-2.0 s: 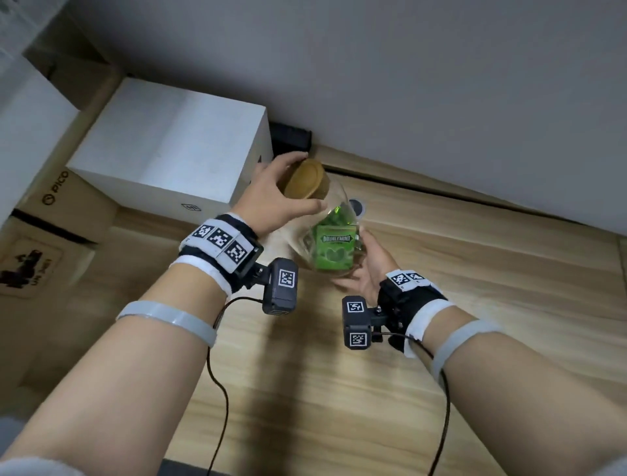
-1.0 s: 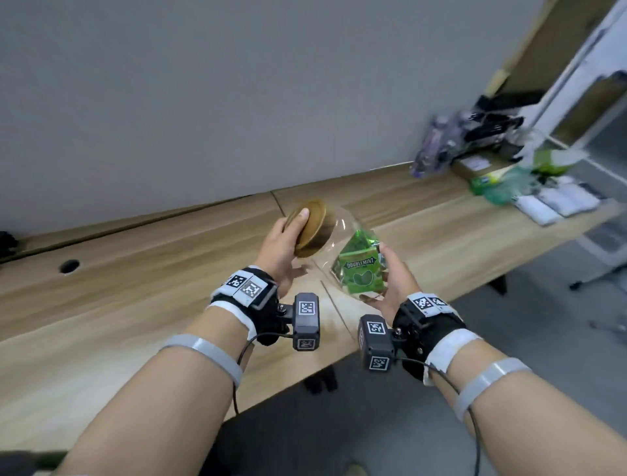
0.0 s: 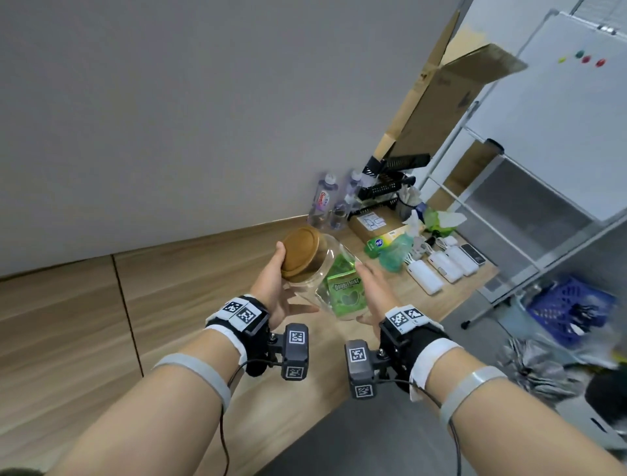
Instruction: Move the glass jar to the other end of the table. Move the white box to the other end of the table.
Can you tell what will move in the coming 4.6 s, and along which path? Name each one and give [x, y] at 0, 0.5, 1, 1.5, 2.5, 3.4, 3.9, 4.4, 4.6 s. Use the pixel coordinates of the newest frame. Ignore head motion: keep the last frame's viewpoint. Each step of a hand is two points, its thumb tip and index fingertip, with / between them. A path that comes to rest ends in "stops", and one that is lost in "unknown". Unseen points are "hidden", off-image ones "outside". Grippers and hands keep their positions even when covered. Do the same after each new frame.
glass jar with gold lid: [325, 273] [342, 253] [358, 231] [352, 226] stops
left hand: [284, 243]/[311, 262] [321, 232]/[330, 248] [352, 205]/[341, 215] [336, 215]/[329, 224] outside unknown
right hand: [354, 262]/[361, 260] [363, 246]/[355, 251] [372, 228]/[362, 237] [363, 255]/[356, 258] outside unknown

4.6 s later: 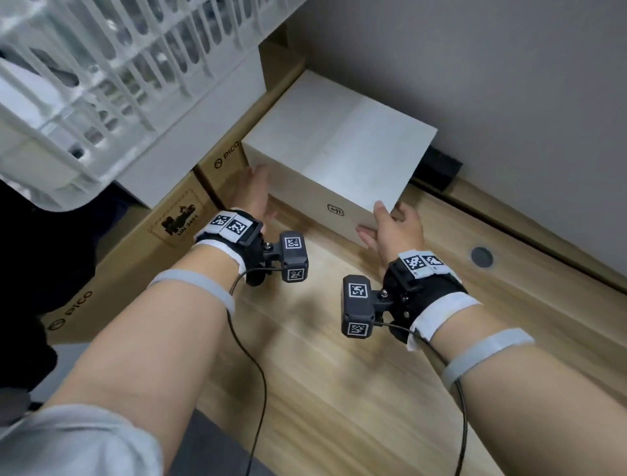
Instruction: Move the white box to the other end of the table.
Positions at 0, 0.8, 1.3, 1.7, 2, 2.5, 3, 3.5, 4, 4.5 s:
white box: [338, 154] [344, 171] [342, 172] [347, 177] [352, 197] [555, 301] outside outside outside outside
left hand: [272, 169]/[271, 171] [245, 178]/[259, 189] [248, 164]/[255, 178] [259, 172]/[268, 185] [268, 190]/[279, 205] [529, 331]/[504, 324] unknown
right hand: [376, 203]/[392, 205] [410, 223]/[396, 222] [424, 201]/[399, 218] [444, 198]/[407, 208] [442, 227]/[418, 238] outside unknown

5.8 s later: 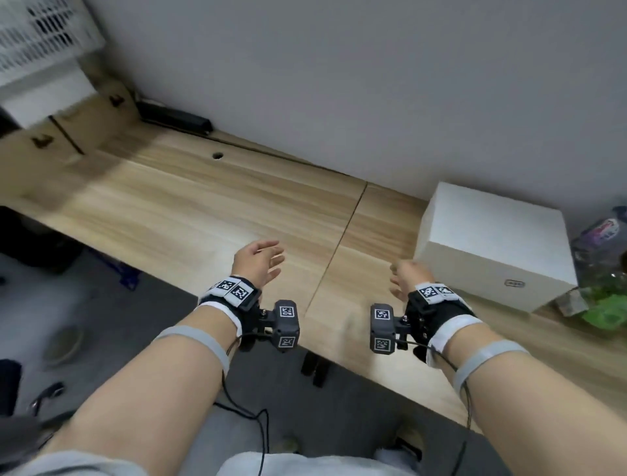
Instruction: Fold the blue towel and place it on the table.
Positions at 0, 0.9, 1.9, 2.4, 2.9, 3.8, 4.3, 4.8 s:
dark blue towel: hidden [255, 362] [256, 339] [236, 343] [325, 298] [417, 249] [405, 240] [415, 228]
left hand: [277, 251]/[280, 244] [201, 385]/[205, 376] [257, 343]/[255, 347] [241, 334]/[243, 330] [320, 267]/[318, 265] [421, 240]/[409, 213] [397, 220]/[403, 222] [422, 218]/[393, 195]
right hand: [391, 268]/[388, 268] [276, 351]/[274, 353] [278, 337]/[270, 316] [248, 321]/[238, 311] [345, 247]/[350, 243] [416, 194]/[412, 191] [469, 193]/[447, 193] [433, 172]/[436, 174]

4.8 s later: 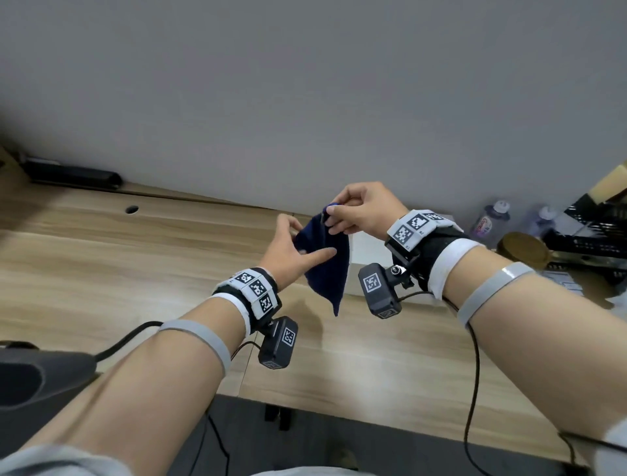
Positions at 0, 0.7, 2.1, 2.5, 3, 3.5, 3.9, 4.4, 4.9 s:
dark blue towel: [326, 260] [304, 257] [319, 321] [318, 319] [316, 318] [315, 323] [315, 323] [314, 319] [311, 341]
left hand: [330, 250]/[302, 233] [283, 235]/[291, 233] [301, 305]/[301, 311] [296, 301]/[297, 302] [296, 306]/[296, 303] [305, 312]/[304, 302] [303, 311]/[305, 301] [299, 311]/[301, 307] [293, 344]/[283, 335]
right hand: [328, 210]/[332, 211] [337, 215]/[330, 217] [350, 314]/[345, 312] [343, 306]/[342, 304] [345, 312]/[341, 308] [347, 311]/[341, 309] [347, 316]/[343, 314] [345, 320]/[342, 315] [347, 355]/[351, 352]

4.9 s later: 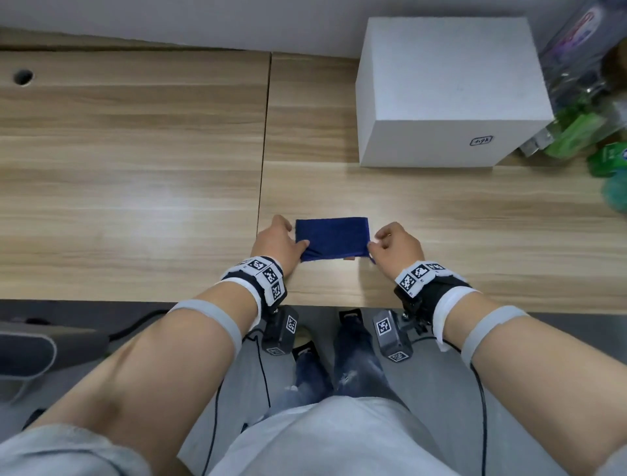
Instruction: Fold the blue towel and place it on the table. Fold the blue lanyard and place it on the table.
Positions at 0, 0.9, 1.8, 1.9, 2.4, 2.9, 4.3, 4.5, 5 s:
dark blue towel: [332, 238] [438, 236] [598, 239] [602, 239] [607, 237] stops
blue lanyard with badge holder: hidden hidden hidden hidden [12, 276] [12, 276] [12, 276] [12, 276] [18, 291]
left hand: [304, 239]/[290, 230] [417, 226]/[411, 213] [582, 242]/[599, 237] [573, 242]/[591, 239] [376, 227]/[378, 220] [17, 429]/[25, 410] outside outside outside
right hand: [372, 243]/[377, 238] [476, 252]/[494, 240] outside outside [446, 214]/[448, 217] [112, 349]/[113, 354] outside outside outside

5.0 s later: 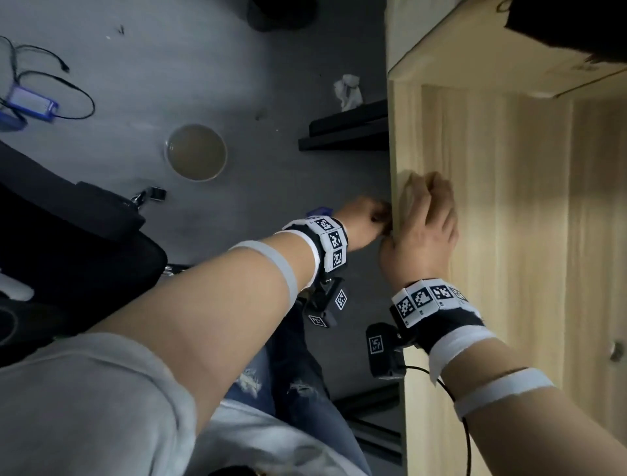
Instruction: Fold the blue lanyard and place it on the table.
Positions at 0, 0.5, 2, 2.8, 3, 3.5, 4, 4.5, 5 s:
blue lanyard with badge holder: [321, 212] [345, 204] [426, 377] outside outside outside outside outside outside
left hand: [386, 220]/[391, 224] [333, 216]/[338, 235] outside outside outside outside outside outside outside
right hand: [391, 239]/[420, 179] [402, 240]/[417, 182] outside outside outside outside outside outside outside

